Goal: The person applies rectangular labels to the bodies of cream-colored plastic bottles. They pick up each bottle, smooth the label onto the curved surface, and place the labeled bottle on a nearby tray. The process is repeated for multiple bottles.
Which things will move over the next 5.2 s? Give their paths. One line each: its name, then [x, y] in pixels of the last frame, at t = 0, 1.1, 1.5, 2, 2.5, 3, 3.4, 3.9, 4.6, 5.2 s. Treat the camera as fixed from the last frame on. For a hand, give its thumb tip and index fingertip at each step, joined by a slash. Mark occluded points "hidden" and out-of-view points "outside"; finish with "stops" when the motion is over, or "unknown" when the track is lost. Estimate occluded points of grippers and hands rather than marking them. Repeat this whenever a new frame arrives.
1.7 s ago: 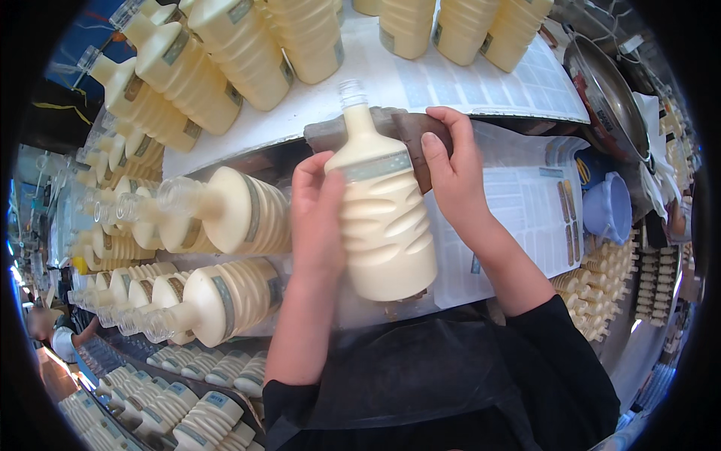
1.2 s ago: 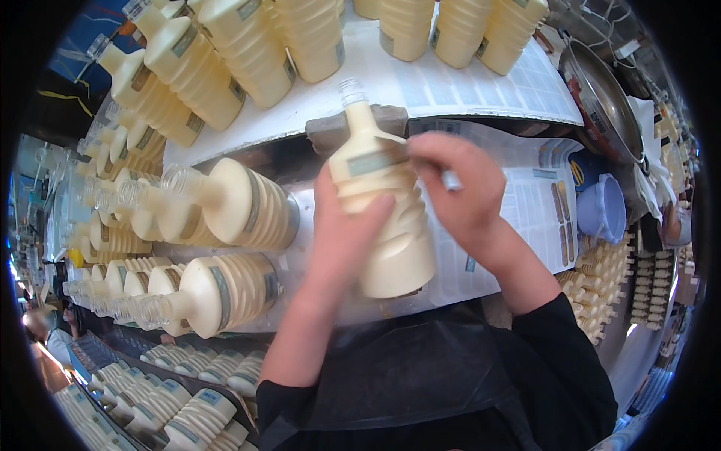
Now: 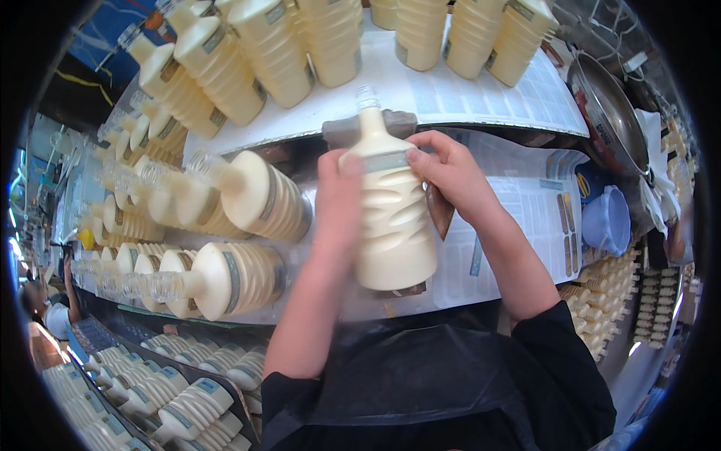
cream ribbed bottle: [390, 212] [383, 210] [383, 212] [384, 211] [388, 210] [389, 211] [390, 211] [396, 207] [382, 191] [386, 203]
brown flat scraper: [440, 205] [424, 219] [435, 215] [445, 178] [440, 169] [432, 207] [433, 209] [414, 154] [423, 165] [428, 173]
gray-green strip label: [384, 161] [375, 169] [371, 171] [374, 168] [382, 167] [385, 168] [385, 166] stops
left hand: [347, 154]/[353, 153] [334, 157]/[351, 156] [327, 159]/[352, 157] [320, 155]/[360, 156] [367, 155]/[346, 142] [374, 152]/[347, 138] [366, 151]/[348, 138] [387, 209]/[351, 154] [391, 211]/[352, 170] [397, 224]/[339, 158]
right hand: [411, 149]/[405, 147] [387, 165]/[394, 154] [391, 155]/[394, 152] [440, 124]/[418, 134] [429, 130]/[418, 130] [396, 150]/[392, 153] [398, 153]/[392, 152] [428, 143]/[424, 125] [373, 208]/[366, 195] [434, 162]/[434, 150]

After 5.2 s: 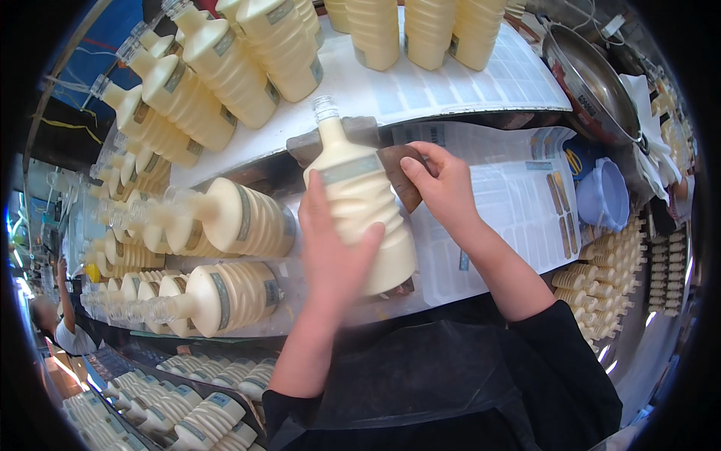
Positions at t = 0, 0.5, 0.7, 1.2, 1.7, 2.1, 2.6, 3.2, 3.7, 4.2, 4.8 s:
cream ribbed bottle: [359, 209] [348, 190] [354, 214] [354, 211] [348, 209] [351, 205] [359, 205] [360, 200] [359, 206] stops
brown flat scraper: [402, 173] [392, 179] [387, 182] [441, 227] [501, 276] [499, 289] [497, 308] [459, 301] [420, 294] [421, 295] [429, 296]
blue barcode label: hidden [445, 154] [434, 156] [416, 160] [486, 221] [502, 257] [480, 280] [375, 278] [373, 268] stops
left hand: [374, 229]/[308, 172] [366, 224]/[301, 183] [357, 254]/[304, 208] [363, 259]/[309, 218] [355, 253]/[304, 214] [355, 245]/[306, 208] [354, 267]/[324, 235] [350, 243]/[329, 225] [361, 260]/[330, 229] stops
right hand: [405, 161]/[406, 148] [352, 229]/[330, 218] [412, 185]/[399, 170] [433, 192]/[420, 173] [499, 246]/[491, 221] [494, 283]/[498, 258] [483, 274]/[481, 272] [386, 300]/[389, 302] [387, 256]/[413, 210] stops

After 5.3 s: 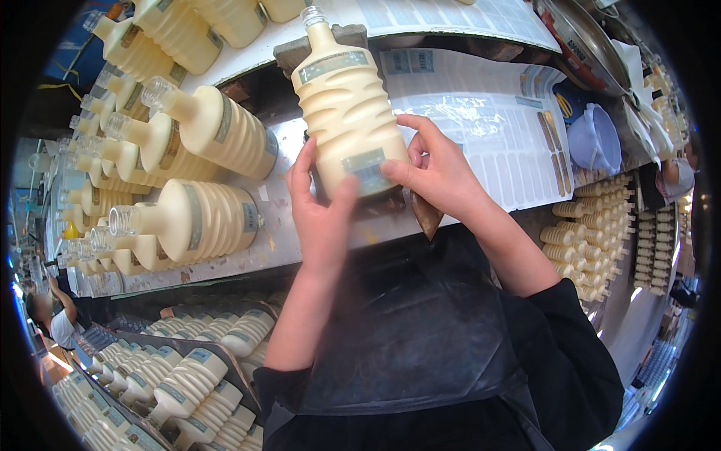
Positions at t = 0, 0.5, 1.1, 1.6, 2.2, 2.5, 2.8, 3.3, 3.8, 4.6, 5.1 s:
brown flat scraper: [426, 213] [423, 213] [426, 206] [369, 157] [402, 139] [386, 151] [356, 184] [361, 202] [380, 163] [366, 189] [356, 207]
right hand: [383, 167]/[400, 124] [381, 169]/[400, 123] [392, 153]/[399, 125] [387, 174]/[372, 158] [408, 146]/[415, 115] [401, 159]/[388, 146] [363, 225]/[354, 210] [376, 231]/[365, 218] [393, 168]/[393, 136] [365, 177]/[355, 160] [392, 196]/[366, 185]

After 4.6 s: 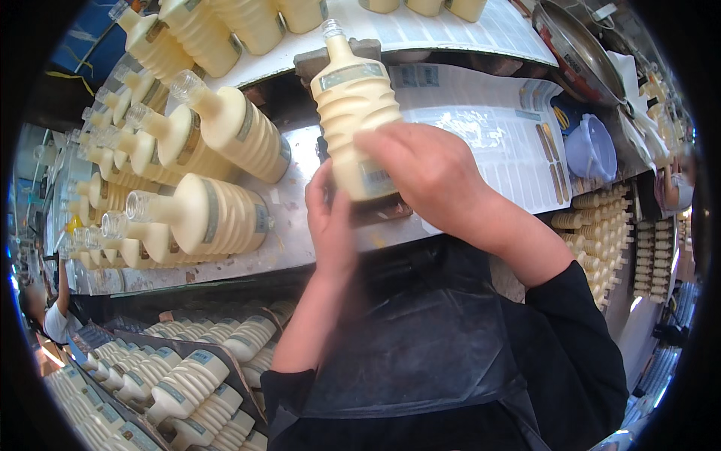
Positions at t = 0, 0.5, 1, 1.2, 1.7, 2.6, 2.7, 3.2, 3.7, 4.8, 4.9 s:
brown flat scraper: [379, 190] [369, 206] [398, 150] [412, 144] [363, 66] [399, 83] [412, 139] [457, 166] [476, 246] [540, 245] [537, 243]
blue barcode label: [376, 177] [376, 177] [384, 172] [390, 170] [399, 164] [412, 161] hidden hidden hidden hidden hidden
gold strip label: [557, 184] [557, 184] [557, 184] [557, 184] [557, 184] [557, 184] [557, 184] [557, 184] [557, 184] [553, 201] [548, 199]
left hand: [344, 188]/[329, 161] [342, 185]/[328, 162] [372, 205]/[327, 162] [367, 202]/[326, 162] [365, 199]/[321, 162] [377, 196]/[349, 157] [375, 193]/[353, 155] [359, 193]/[346, 152] [383, 194]/[354, 155] [468, 207]/[480, 192] [475, 206]/[487, 190]
right hand: [379, 178]/[371, 162] [403, 197]/[381, 185] [405, 155]/[408, 131] [413, 154]/[416, 131] [377, 68]/[376, 46] [400, 79]/[390, 70] [400, 89]/[388, 87] [436, 117]/[426, 115] [478, 207]/[467, 189] [544, 209]/[543, 207] [541, 205]/[536, 205]

